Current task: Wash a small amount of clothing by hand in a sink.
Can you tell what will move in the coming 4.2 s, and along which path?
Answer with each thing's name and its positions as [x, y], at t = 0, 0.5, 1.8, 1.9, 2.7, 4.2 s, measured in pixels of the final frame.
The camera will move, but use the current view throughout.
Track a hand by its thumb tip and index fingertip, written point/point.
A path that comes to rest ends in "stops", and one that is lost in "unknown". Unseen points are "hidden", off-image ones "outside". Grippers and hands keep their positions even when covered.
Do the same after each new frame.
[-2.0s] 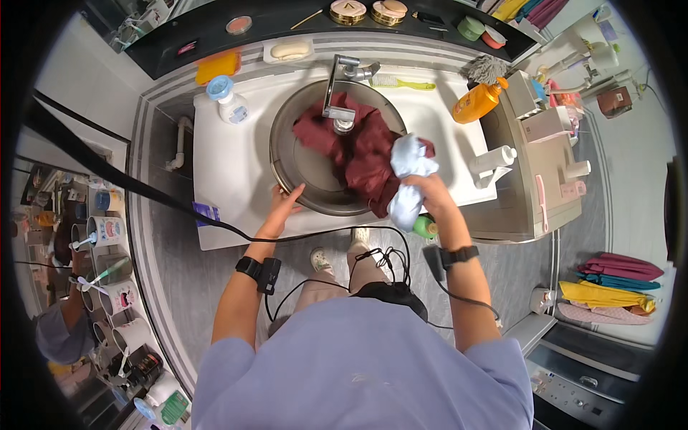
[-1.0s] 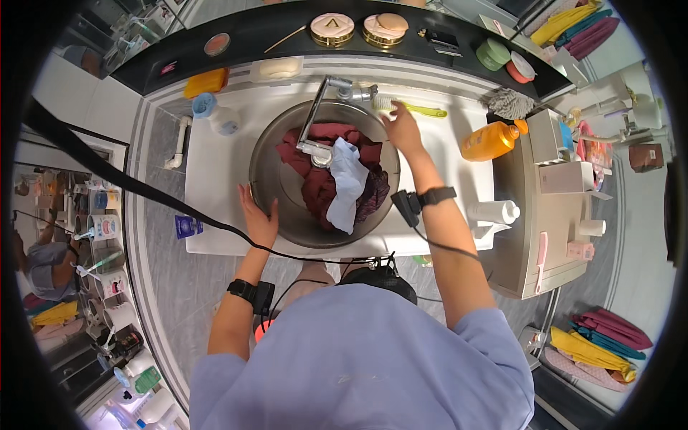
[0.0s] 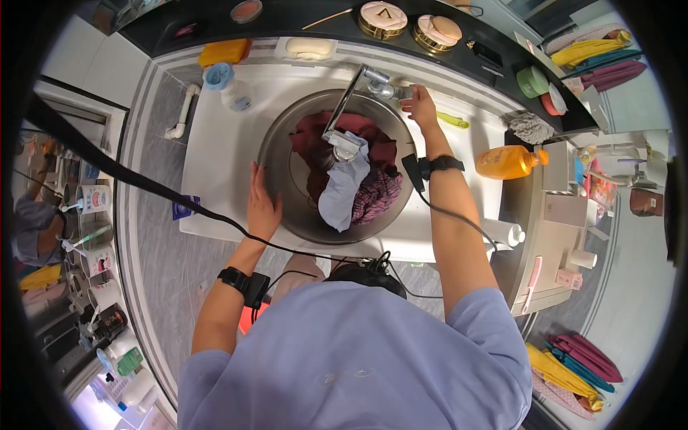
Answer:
purple patterned garment: [376, 195] [376, 195] [376, 195] [376, 195] [376, 195] [350, 207]
left hand: [276, 194]/[261, 167] [294, 190]/[287, 163] [258, 194]/[243, 180] [260, 192]/[242, 175] [280, 198]/[261, 175] [285, 195]/[283, 181]
right hand: [411, 90]/[409, 88] [350, 173]/[363, 145] [351, 166]/[348, 151] [351, 165]/[348, 151] [331, 154]/[346, 136] [345, 187]/[351, 171]

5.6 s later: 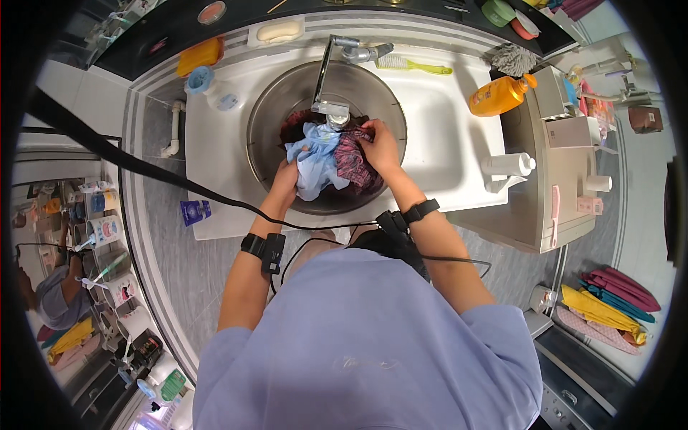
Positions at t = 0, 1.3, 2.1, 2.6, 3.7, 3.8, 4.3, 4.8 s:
light blue garment: [316, 159] [317, 152] [345, 154] [349, 139] [331, 160] [337, 159] [335, 135] [351, 215]
purple patterned garment: [355, 157] [370, 145] [373, 154] stops
left hand: [304, 151]/[308, 152] [289, 150]/[303, 146] [305, 144]/[323, 141] [324, 134]/[327, 127] [263, 161]/[279, 150] [233, 192]/[250, 176] [345, 362]/[347, 360] [445, 364]/[443, 360]
right hand: [357, 139]/[365, 129] [338, 181]/[334, 151] [361, 152]/[358, 146] [370, 129]/[369, 118] [349, 145]/[360, 123] [355, 149]/[366, 122] [341, 133]/[346, 107] [307, 297]/[292, 279]

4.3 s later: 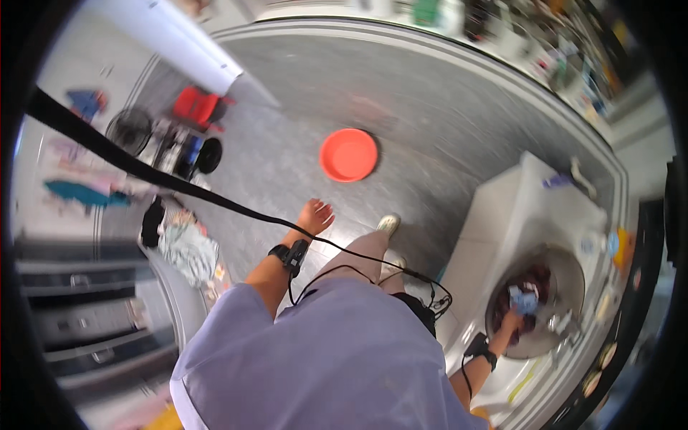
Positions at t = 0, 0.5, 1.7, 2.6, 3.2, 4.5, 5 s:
light blue garment: [522, 300] [502, 303] hidden hidden hidden hidden hidden
black pedestal fan: [134, 132] [134, 132] [134, 132] [127, 153] [136, 159] [139, 157] [113, 147]
left hand: [315, 201]/[316, 205] [227, 285]/[231, 284] [192, 210]/[198, 210] [192, 129]/[193, 130] [202, 94]/[205, 95] [151, 129]/[151, 134] [132, 143]/[130, 141]
right hand: [510, 299]/[521, 309] [418, 212]/[447, 211] [160, 98]/[162, 98] [126, 135]/[125, 143] [136, 143]/[133, 147] [139, 139]/[135, 146] [124, 141]/[121, 145]

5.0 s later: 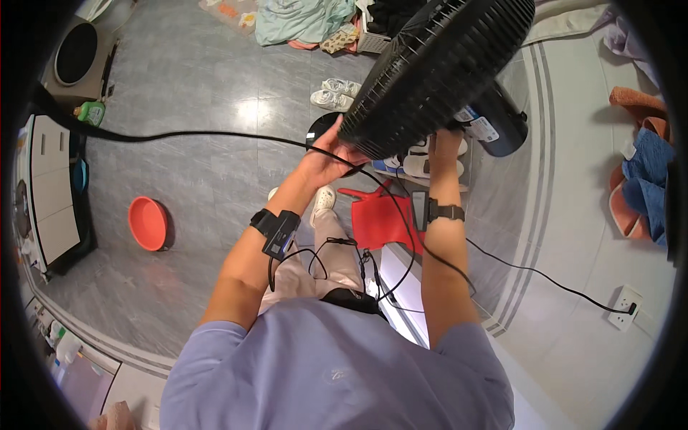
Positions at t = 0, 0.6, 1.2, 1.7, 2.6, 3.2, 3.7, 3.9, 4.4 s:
black pedestal fan: [441, 81] [273, 59] [210, 56] [173, 80] [142, 71] [148, 73] [129, 88] stops
small red plastic chair: [383, 219] [383, 219] [383, 219] [383, 219] [383, 219] [383, 219] [383, 219] [383, 219] [399, 216]
left hand: [333, 122]/[360, 124] [231, 125]/[257, 117] [192, 131]/[217, 117] [174, 152]/[196, 133] [154, 147]/[174, 127] [206, 275]/[211, 268] [211, 260]/[217, 256] [219, 253]/[225, 251] [215, 282]/[218, 281]
right hand: [424, 120]/[435, 106] [325, 98]/[341, 79] [273, 85]/[288, 61] [245, 80]/[254, 63] [199, 69]/[203, 60] [195, 69]/[202, 50] [381, 159]/[375, 144] [414, 239]/[407, 235] [429, 228]/[442, 218]

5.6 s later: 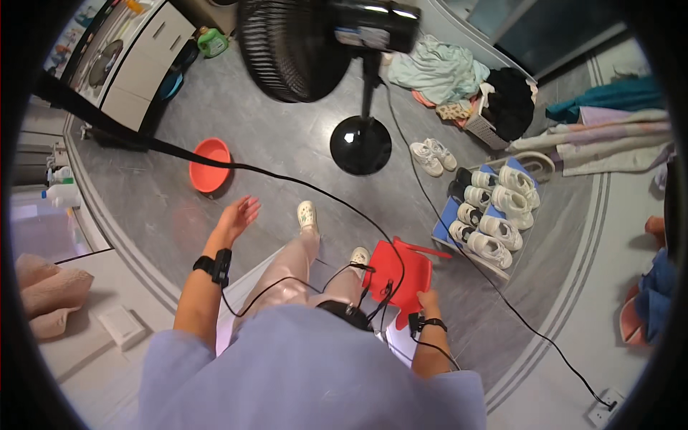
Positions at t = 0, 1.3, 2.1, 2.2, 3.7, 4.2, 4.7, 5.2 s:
small red plastic chair: [400, 277] [296, 184] [256, 125] [255, 125] [251, 64] [260, 51] [254, 46] [254, 46]
left hand: [244, 199]/[251, 197] [162, 79]/[167, 78] [151, 67]/[154, 70] [151, 69]/[154, 71] [141, 108]/[145, 112] [139, 126]/[143, 130] [132, 93]/[135, 95] [105, 80]/[108, 81]
right hand: [419, 293]/[423, 290] [284, 199]/[288, 205] [238, 135]/[242, 141] [237, 134]/[241, 140] [246, 60]/[250, 61] [264, 39]/[268, 40] [224, 35]/[230, 33] [133, 42]/[135, 41]

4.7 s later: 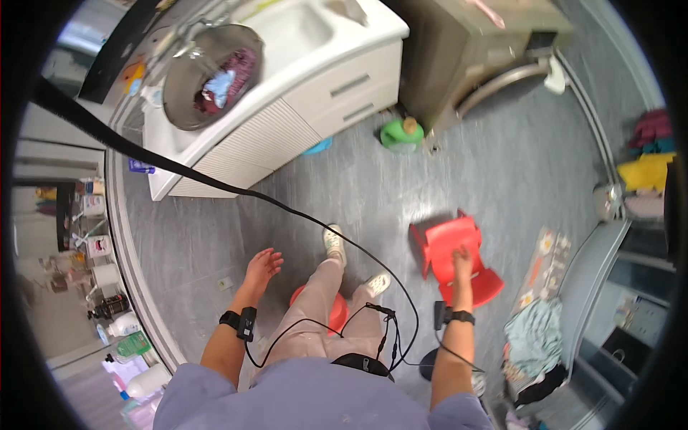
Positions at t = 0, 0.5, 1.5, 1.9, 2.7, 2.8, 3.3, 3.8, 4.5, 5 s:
light blue garment: [220, 87] [220, 87] [223, 78] [225, 71] [228, 74] [223, 80] [223, 71] [217, 75] [223, 83] [224, 92]
left hand: [267, 253]/[271, 250] [200, 159]/[206, 154] [205, 79]/[217, 77] [219, 77]/[227, 72] [221, 82]/[231, 76] [221, 82]/[230, 77] [212, 72]/[221, 65] [212, 82]/[225, 84] [220, 86]/[230, 83] [228, 85]/[235, 78]
right hand: [455, 253]/[462, 246] [297, 119]/[303, 108] [221, 67]/[224, 66] [215, 78]/[219, 65] [210, 82]/[219, 70] [206, 86]/[215, 75] [218, 72]/[224, 64] [204, 84]/[208, 84] [210, 76]/[217, 69] [220, 79]/[222, 75]

